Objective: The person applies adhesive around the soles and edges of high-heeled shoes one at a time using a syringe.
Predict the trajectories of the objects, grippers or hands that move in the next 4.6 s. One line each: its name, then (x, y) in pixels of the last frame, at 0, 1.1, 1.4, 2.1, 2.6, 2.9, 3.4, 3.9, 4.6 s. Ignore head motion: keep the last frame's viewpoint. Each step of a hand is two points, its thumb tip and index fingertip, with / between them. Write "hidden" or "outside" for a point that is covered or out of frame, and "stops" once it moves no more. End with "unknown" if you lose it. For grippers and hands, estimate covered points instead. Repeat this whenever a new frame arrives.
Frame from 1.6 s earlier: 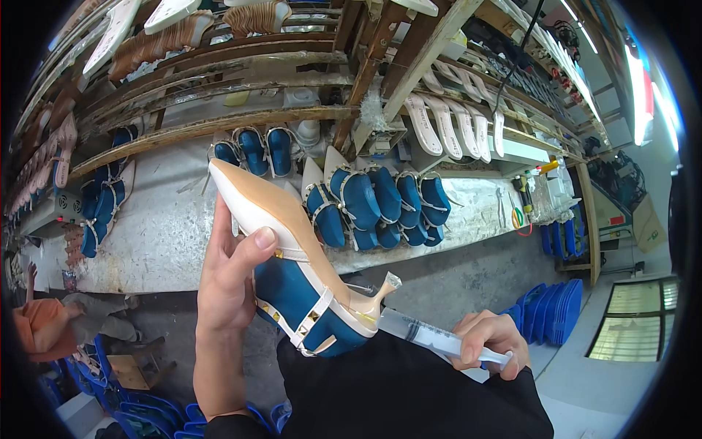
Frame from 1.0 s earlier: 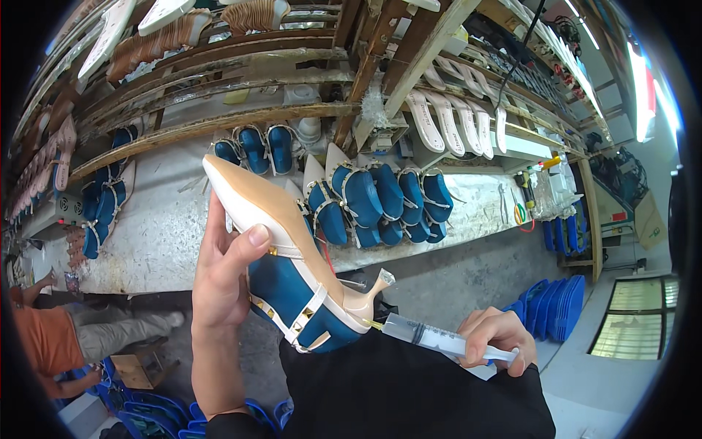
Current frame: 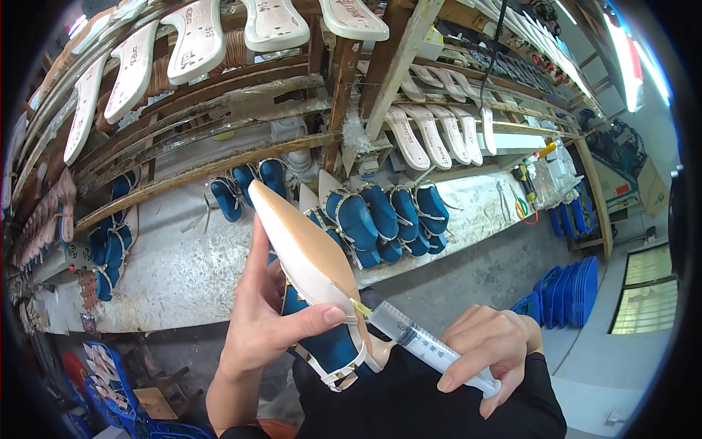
clear plastic syringe: (428, 348) (463, 330) (413, 350) (398, 357) (398, 364) (381, 352) (403, 273) (345, 259) (363, 131)
studded cream high-heeled shoe on blue last: (318, 288) (304, 301) (307, 321) (291, 329) (276, 321) (253, 306) (227, 283) (226, 275) (246, 270)
left hand: (346, 311)/(276, 205) (345, 339)/(257, 226) (343, 357)/(259, 253) (336, 362)/(253, 258) (323, 360)/(238, 254) (297, 337)/(221, 244) (239, 272)/(202, 248) (235, 294)/(218, 287) (249, 283)/(236, 275)
right hand: (482, 412)/(438, 383) (535, 421)/(488, 398) (466, 435)/(426, 408) (463, 432)/(413, 397) (476, 426)/(418, 393) (474, 413)/(408, 379) (457, 343)/(419, 290) (364, 326)/(341, 281) (362, 143)/(363, 141)

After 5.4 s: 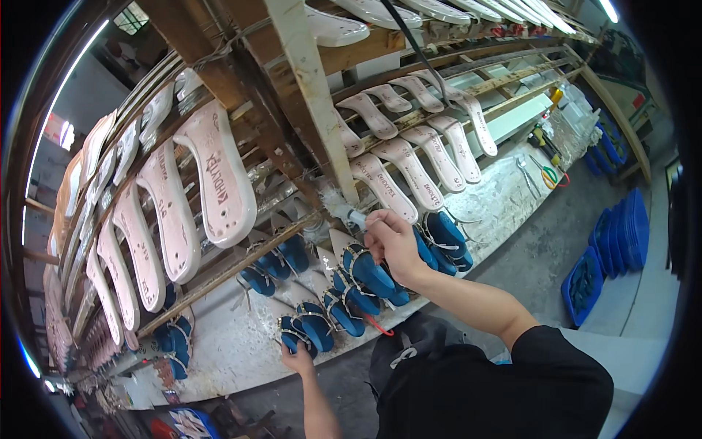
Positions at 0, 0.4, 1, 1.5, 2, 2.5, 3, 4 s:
clear plastic syringe: (360, 221) (374, 252) (281, 322) (240, 344) (221, 375) (374, 426) (412, 377) (449, 433)
studded cream high-heeled shoe on blue last: (180, 336) (180, 336) (180, 336) (195, 335) (229, 410) (345, 364) (380, 403) (353, 424)
left hand: (301, 340)/(288, 335) (303, 339)/(290, 337) (188, 346)/(178, 345) (201, 338)/(195, 337) (237, 411)/(228, 397) (335, 388)/(356, 377) (373, 407)/(380, 365) outside/(343, 395)
right hand: (370, 221)/(368, 222) (395, 257)/(383, 245) (290, 343)/(297, 322) (238, 355)/(247, 340) (238, 414)/(231, 388) outside (412, 425)/(412, 411) outside

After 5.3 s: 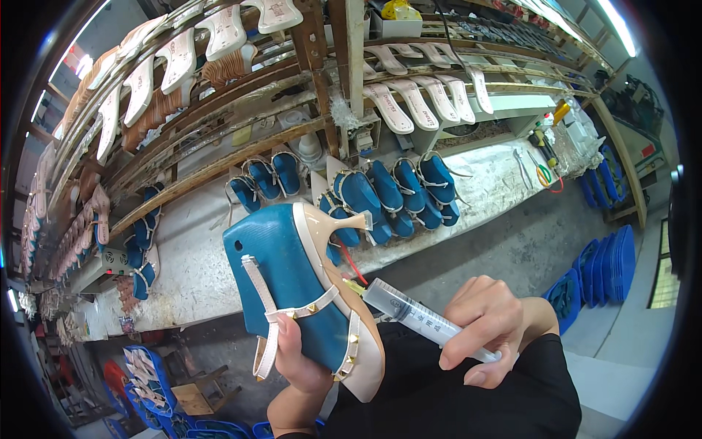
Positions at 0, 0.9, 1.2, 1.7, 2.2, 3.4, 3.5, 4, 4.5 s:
clear plastic syringe: (426, 320) (432, 332) (431, 334) (426, 336) (425, 339) (428, 346) stops
studded cream high-heeled shoe on blue last: (309, 294) (310, 294) (309, 295) (303, 298) (291, 300) (282, 306) stops
left hand: (271, 315)/(301, 268) (270, 315)/(308, 264) (266, 315)/(309, 264) (256, 315)/(300, 262) (252, 320)/(290, 269) (249, 332)/(280, 275) stops
right hand: (462, 374)/(443, 361) (463, 376)/(451, 369) (460, 379)/(450, 372) (453, 380)/(442, 373) (464, 377)/(450, 371) stops

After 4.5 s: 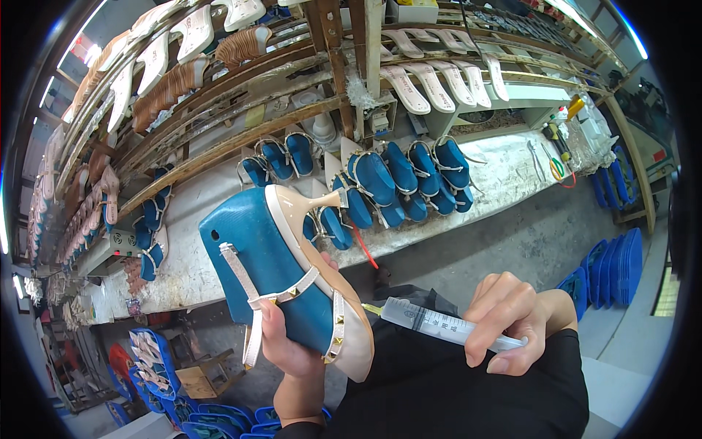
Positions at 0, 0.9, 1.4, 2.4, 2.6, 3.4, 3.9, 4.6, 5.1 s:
clear plastic syringe: (445, 325) (444, 328) (443, 338) (434, 336) (434, 336) (435, 337) (440, 339) (444, 344) (503, 270)
studded cream high-heeled shoe on blue last: (292, 279) (287, 278) (272, 281) (266, 286) (266, 285) (261, 280) stops
left hand: (256, 304)/(291, 249) (255, 305)/(285, 249) (233, 309)/(261, 252) (214, 294)/(241, 250) (215, 288)/(238, 249) (215, 279)/(223, 254) (210, 278)/(222, 253) (212, 277)/(223, 255) (218, 275)/(234, 249)

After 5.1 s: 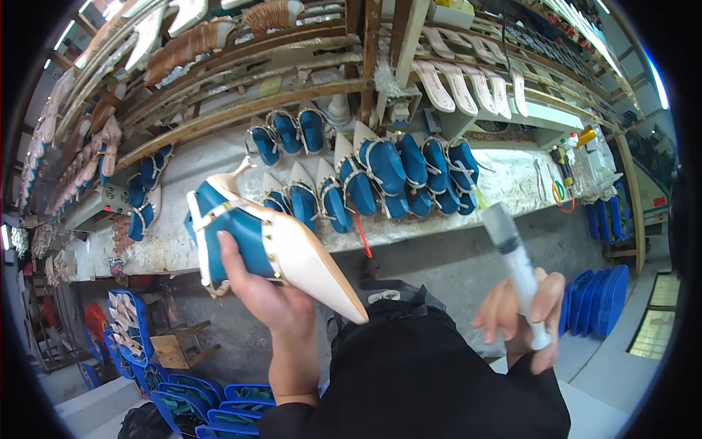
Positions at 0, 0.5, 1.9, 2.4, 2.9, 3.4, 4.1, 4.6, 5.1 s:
clear plastic syringe: (518, 269) (399, 228) (256, 263) (279, 261) (340, 193) (324, 201) (292, 319) (260, 310) (254, 300)
studded cream high-heeled shoe on blue last: (269, 248) (276, 261) (187, 235) (244, 240) (274, 224) (281, 229) (233, 241) (220, 248) (219, 250)
left hand: (221, 237)/(242, 212) (230, 272)/(267, 216) (166, 246)/(198, 205) (229, 220)/(266, 214) (294, 302)/(306, 269) (307, 245)/(271, 202) (258, 291)/(208, 190) (247, 296)/(196, 199) (244, 299)/(192, 199)
right hand: (530, 375)/(534, 318) (386, 348)/(383, 278) (244, 345)/(222, 299) (244, 303)/(245, 279) (298, 220)/(329, 186) (277, 233)/(307, 198) (308, 435)/(260, 357) (277, 429)/(233, 351) (268, 417)/(232, 340)

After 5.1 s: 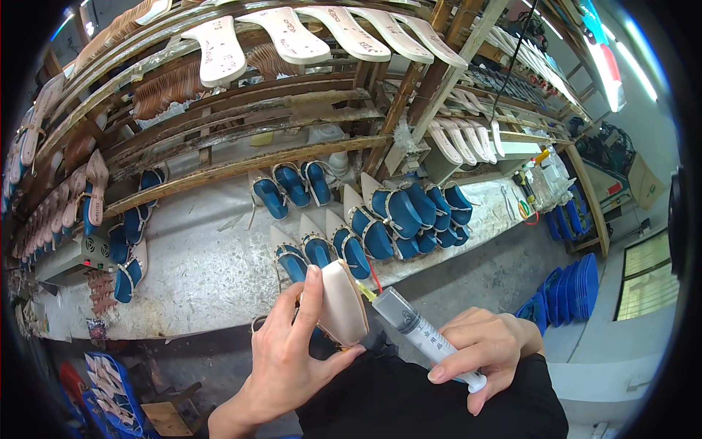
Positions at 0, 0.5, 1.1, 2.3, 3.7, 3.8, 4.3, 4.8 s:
clear plastic syringe: (426, 337) (422, 340) (418, 336) (410, 346) (395, 357) stops
studded cream high-heeled shoe on blue last: (333, 311) (330, 310) (321, 308) (299, 311) (283, 322) (283, 323) (286, 324) (278, 328)
left hand: (353, 353)/(305, 262) (353, 348)/(305, 264) (349, 346)/(290, 261) (327, 333)/(245, 248) (281, 324)/(229, 256) (280, 324)/(230, 256) (274, 318)/(233, 259) (271, 327)/(225, 265)
right hand: (470, 414)/(426, 375) (479, 416)/(430, 376) (490, 407)/(433, 369) (491, 393)/(434, 366) (472, 407)/(416, 378) (471, 408)/(416, 379) unknown

